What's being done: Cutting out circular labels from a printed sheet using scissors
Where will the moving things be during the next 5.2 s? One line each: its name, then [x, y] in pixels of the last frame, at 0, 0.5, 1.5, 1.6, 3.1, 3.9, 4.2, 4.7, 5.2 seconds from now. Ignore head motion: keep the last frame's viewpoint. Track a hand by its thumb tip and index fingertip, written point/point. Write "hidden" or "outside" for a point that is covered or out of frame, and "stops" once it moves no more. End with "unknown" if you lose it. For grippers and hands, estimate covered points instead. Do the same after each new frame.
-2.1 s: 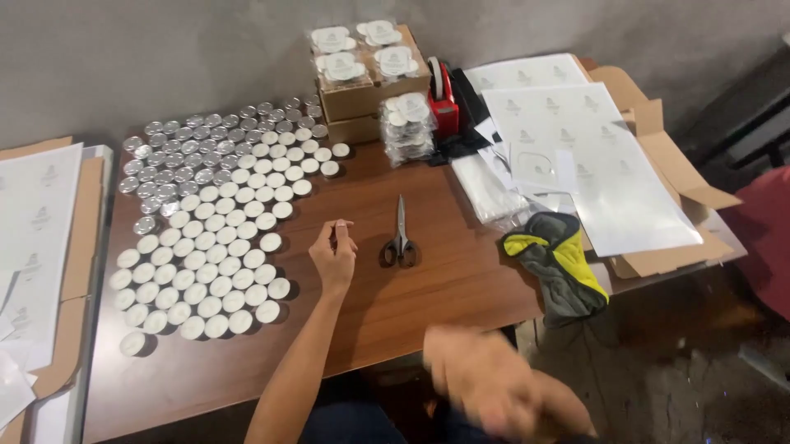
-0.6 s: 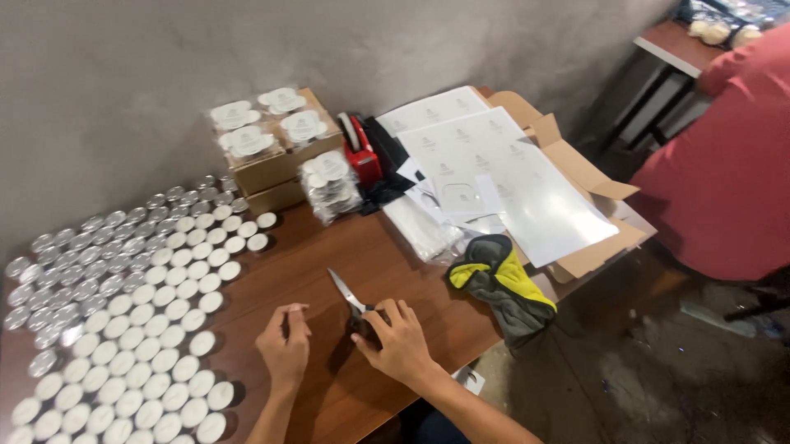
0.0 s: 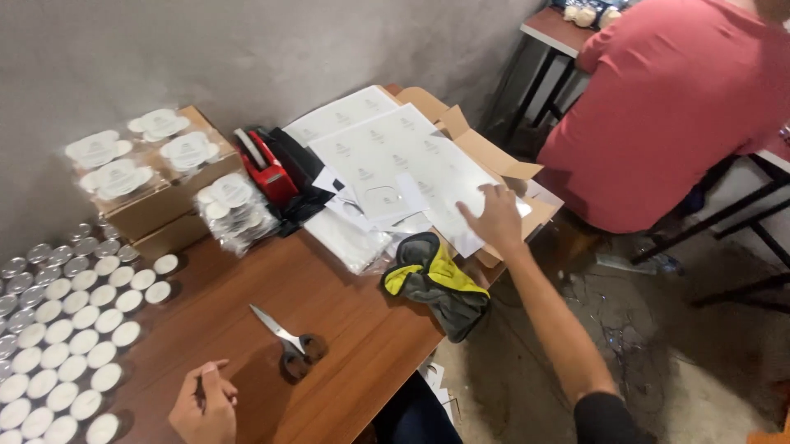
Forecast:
black-handled scissors: [288, 340] [288, 340] [288, 340] [288, 340] hidden [306, 341] [328, 391] [353, 368] [332, 351]
large printed label sheet: [417, 170] [417, 173] [465, 86] [422, 123] [287, 257] [239, 227] [235, 234] [236, 238] [246, 238]
left hand: [209, 364]/[229, 363] [202, 365]/[225, 366] [202, 371]/[224, 369] [205, 371]/[217, 364] [239, 387]/[229, 364] [195, 340]/[176, 315] [192, 342]/[174, 316] [200, 341]/[183, 316] [206, 344]/[191, 318]
right hand: [459, 201]/[476, 191] [465, 201]/[503, 179] [549, 154]/[579, 147] [527, 192]/[551, 179] [407, 425]/[411, 392] [349, 354]/[315, 360] [357, 409]/[352, 396] [365, 413]/[362, 379] [336, 371]/[341, 362]

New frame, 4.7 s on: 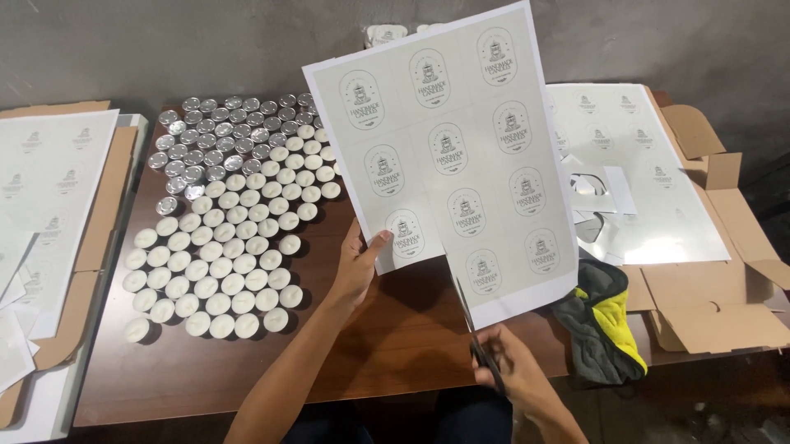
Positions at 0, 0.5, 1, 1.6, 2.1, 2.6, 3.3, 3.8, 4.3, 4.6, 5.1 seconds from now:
black-handled scissors: [474, 335] [463, 308] [460, 294] [459, 287] [462, 280] [462, 275] [461, 274] [490, 282] [482, 218] [469, 210] [463, 212]
large printed label sheet: [453, 166] [460, 171] [464, 171] [461, 169] [464, 168] [463, 174] [454, 191] [446, 191] [446, 189] stops
left hand: [388, 231]/[383, 204] [391, 236]/[387, 209] [396, 243]/[393, 216] [400, 243]/[396, 222] [405, 247]/[402, 225] [411, 253]/[406, 232] [413, 253]/[410, 237] [396, 246]/[396, 228] [392, 245]/[392, 226] stops
right hand: [467, 379]/[477, 351] [461, 327]/[467, 323] [458, 316]/[467, 314] [454, 306]/[466, 299] [452, 301]/[464, 294] [456, 297]/[467, 291] [455, 294]/[463, 290] [506, 302]/[506, 298] [496, 231]/[492, 228] [484, 222]/[477, 216] [481, 223]/[472, 213]

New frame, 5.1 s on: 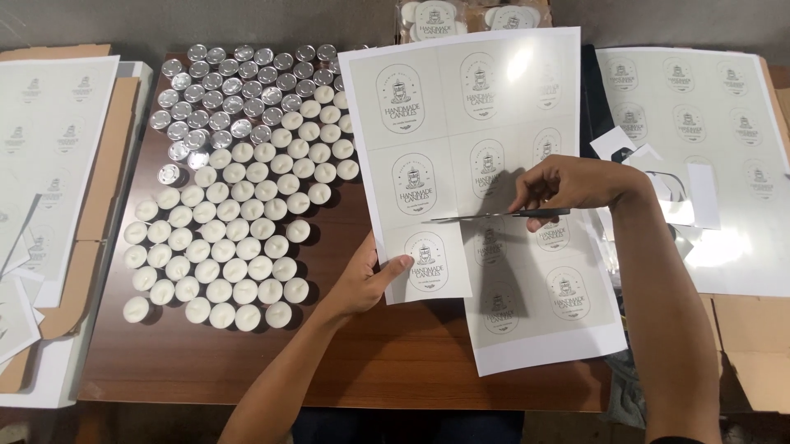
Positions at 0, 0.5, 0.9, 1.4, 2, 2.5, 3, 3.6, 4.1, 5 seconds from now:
black-handled scissors: [504, 216] [496, 219] [491, 220] [485, 223] [471, 229] [467, 231] [462, 231] [460, 234] [460, 233] [463, 303]
large printed label sheet: [484, 185] [485, 186] [487, 186] [487, 186] [490, 186] [490, 188] [491, 189] [492, 190] [492, 190] [497, 204]
left hand: [408, 259]/[410, 226] [410, 260]/[414, 228] [412, 261]/[415, 231] [414, 265]/[418, 234] [419, 270]/[423, 242] [421, 273]/[421, 237] [420, 275]/[416, 235] [426, 283]/[386, 211] [426, 282]/[378, 204] [376, 242]/[368, 225]
right hand: [525, 234]/[514, 218] [519, 238]/[509, 219] [517, 238]/[506, 220] [508, 240]/[500, 222] [496, 248]/[487, 228] [488, 250]/[479, 231] [482, 252]/[472, 235] [481, 255]/[474, 238] [477, 255]/[468, 241] [472, 334]/[476, 316]

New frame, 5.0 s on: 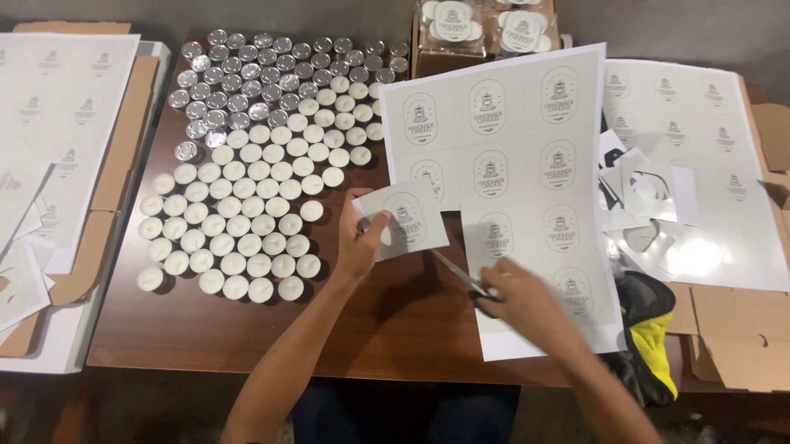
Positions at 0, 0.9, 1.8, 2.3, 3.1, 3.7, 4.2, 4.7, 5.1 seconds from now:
black-handled scissors: [469, 280] [444, 292] [444, 292] [444, 292] [444, 292] [442, 291] [471, 272] [457, 219] [433, 232]
large printed label sheet: [506, 185] [501, 190] [632, 198] [724, 234] [699, 189] [692, 186] stops
square single-label paper piece: [401, 220] [396, 219] [387, 212] [390, 216] [400, 217] [400, 201] [390, 195] [387, 193] [397, 193]
left hand: [392, 217]/[385, 202] [387, 213]/[378, 199] [372, 209]/[361, 198] [375, 211]/[364, 201] [384, 213]/[374, 202] [385, 207]/[377, 205] [374, 207]/[368, 196] [381, 201]/[369, 200] [386, 204]/[371, 196]
right hand: [476, 310]/[480, 293] [570, 241]/[610, 230] [766, 249]/[789, 243] outside [755, 195]/[773, 193] [452, 312]/[469, 305] [483, 299]/[484, 300] [457, 236]/[447, 238] [417, 253]/[429, 257]

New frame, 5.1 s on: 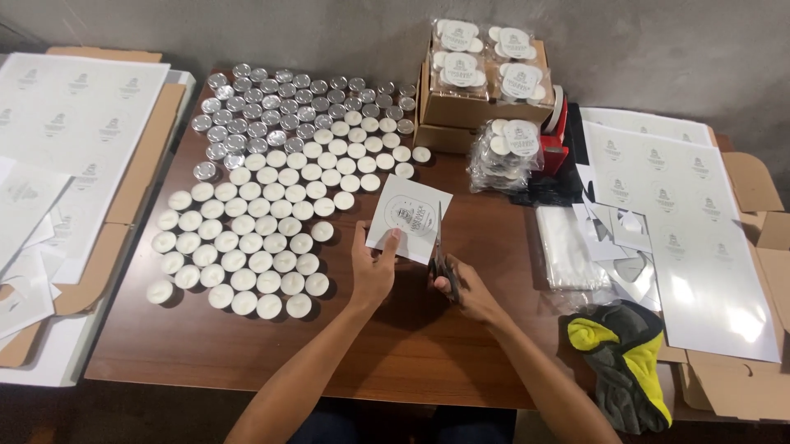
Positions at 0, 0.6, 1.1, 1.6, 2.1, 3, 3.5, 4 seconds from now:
left hand: [400, 227]/[384, 220] [406, 232]/[394, 233] [414, 238]/[400, 239] [415, 241]/[402, 240] [417, 242]/[403, 242] [417, 239]/[401, 238] [413, 240]/[401, 231] [424, 245]/[416, 237]

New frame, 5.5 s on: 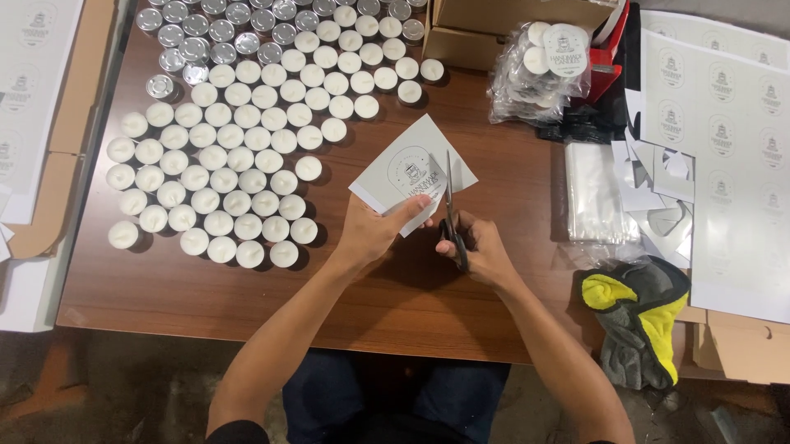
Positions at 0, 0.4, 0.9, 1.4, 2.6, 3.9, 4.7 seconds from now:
square single-label paper piece: [413, 174] [412, 174] [412, 176] [409, 177] [410, 183] [416, 188] [421, 193]
left hand: [432, 201]/[425, 177] [431, 200]/[428, 177] [429, 198]/[428, 179] [422, 202]/[423, 185] [425, 207]/[426, 188] [431, 214]/[432, 190] [437, 219]/[437, 192]

